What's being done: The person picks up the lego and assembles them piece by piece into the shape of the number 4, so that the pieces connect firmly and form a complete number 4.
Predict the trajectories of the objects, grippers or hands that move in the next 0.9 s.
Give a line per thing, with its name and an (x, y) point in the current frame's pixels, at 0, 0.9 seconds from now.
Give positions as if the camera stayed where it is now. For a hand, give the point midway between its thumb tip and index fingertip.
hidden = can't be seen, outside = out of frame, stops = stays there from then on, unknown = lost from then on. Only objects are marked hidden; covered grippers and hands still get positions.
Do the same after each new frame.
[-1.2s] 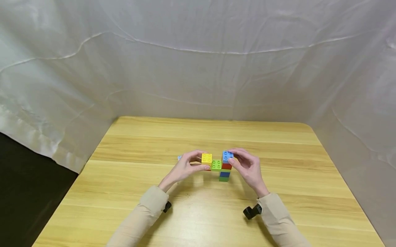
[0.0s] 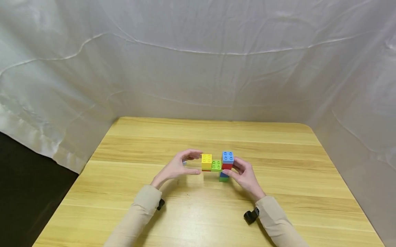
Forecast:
left hand: (202, 162) (188, 159)

